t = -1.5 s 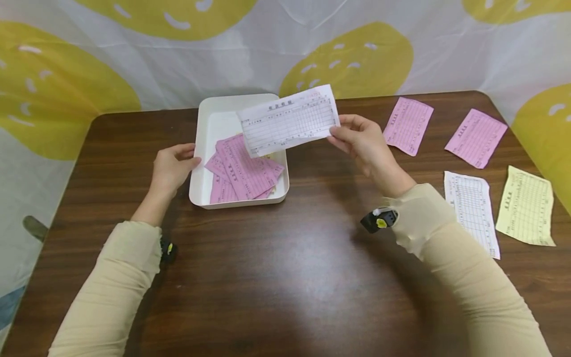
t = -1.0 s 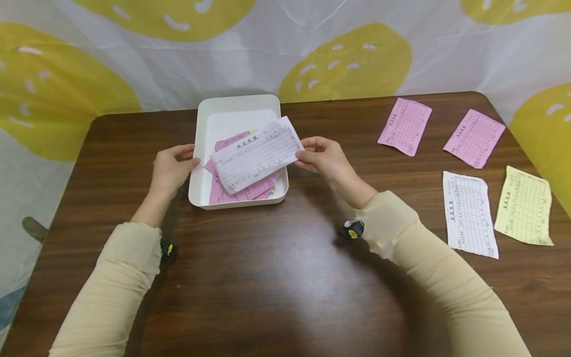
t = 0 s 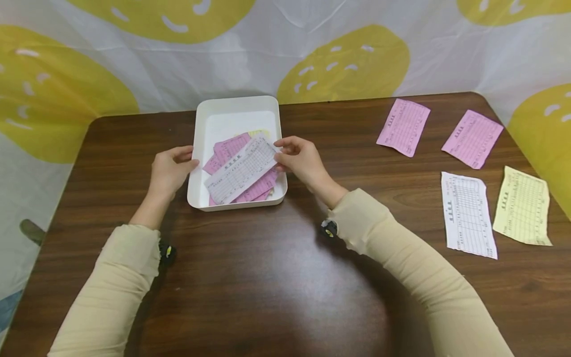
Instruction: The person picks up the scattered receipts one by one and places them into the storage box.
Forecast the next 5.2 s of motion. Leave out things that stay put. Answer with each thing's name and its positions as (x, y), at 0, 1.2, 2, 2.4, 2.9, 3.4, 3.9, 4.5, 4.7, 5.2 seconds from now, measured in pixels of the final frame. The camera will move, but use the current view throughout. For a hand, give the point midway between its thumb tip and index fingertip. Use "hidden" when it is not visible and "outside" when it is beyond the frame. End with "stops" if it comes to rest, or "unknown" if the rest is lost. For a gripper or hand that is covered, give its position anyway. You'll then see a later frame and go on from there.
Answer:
pink receipt: (403, 127) (403, 127) (403, 127) (403, 127) (403, 127) (403, 127) (387, 130) (392, 117) (386, 108) (341, 100)
right hand: (279, 153) (277, 144) (364, 123) (400, 126) (410, 138) (409, 144) (403, 146) (394, 137) (387, 128) (349, 125)

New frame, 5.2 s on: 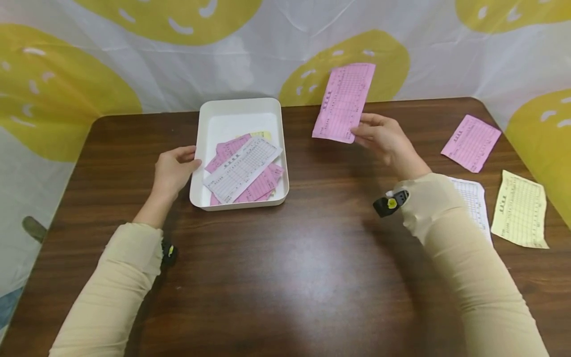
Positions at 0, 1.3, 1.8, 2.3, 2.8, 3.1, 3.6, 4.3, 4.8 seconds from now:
pink receipt: (344, 103) (259, 147) (247, 161) (239, 167) stops
white receipt: (474, 203) (474, 203) (474, 203) (474, 203) (474, 203) (474, 203) (474, 203) (474, 203) (463, 209)
right hand: (350, 127) (280, 166) (269, 167) (273, 169) (318, 157) (363, 152) (428, 154) (465, 175) unknown

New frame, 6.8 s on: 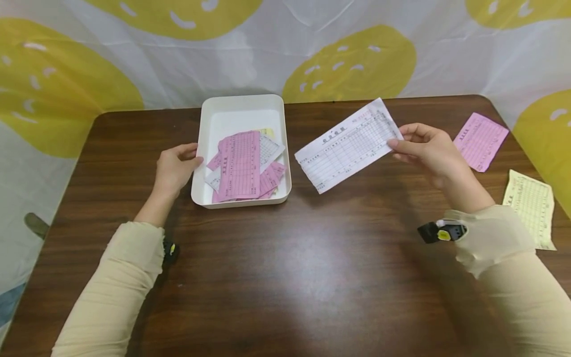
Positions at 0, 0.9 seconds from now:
white receipt: (349, 146) (274, 151)
right hand: (389, 143) (316, 148)

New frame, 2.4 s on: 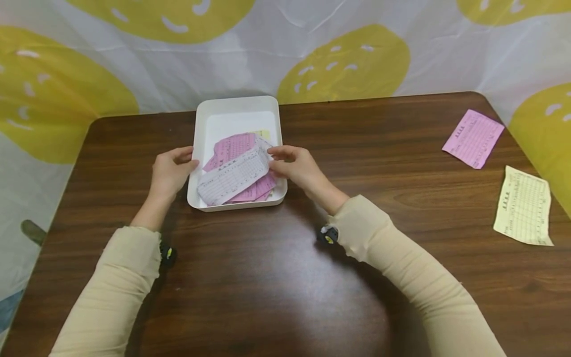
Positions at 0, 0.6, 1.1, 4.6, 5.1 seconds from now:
right hand: (274, 159) (291, 152) (372, 132) unknown

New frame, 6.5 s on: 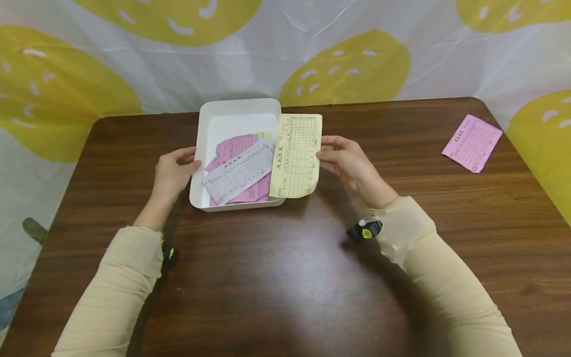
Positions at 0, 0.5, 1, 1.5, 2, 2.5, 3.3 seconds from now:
yellow receipt: (295, 156) (271, 156) (258, 161) (255, 164) (250, 165) (242, 169) (242, 169)
right hand: (318, 149) (296, 151) (281, 155) (278, 157) (272, 155) (291, 145) (413, 112)

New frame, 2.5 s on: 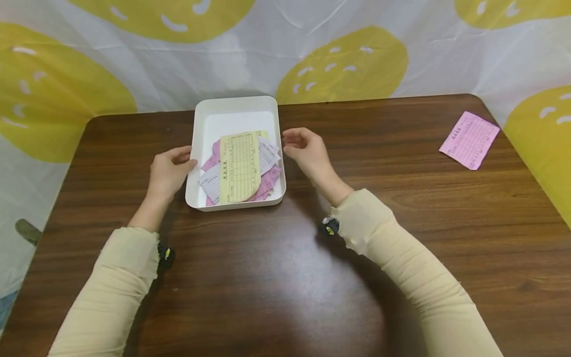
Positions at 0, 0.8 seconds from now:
right hand: (288, 144) (410, 110)

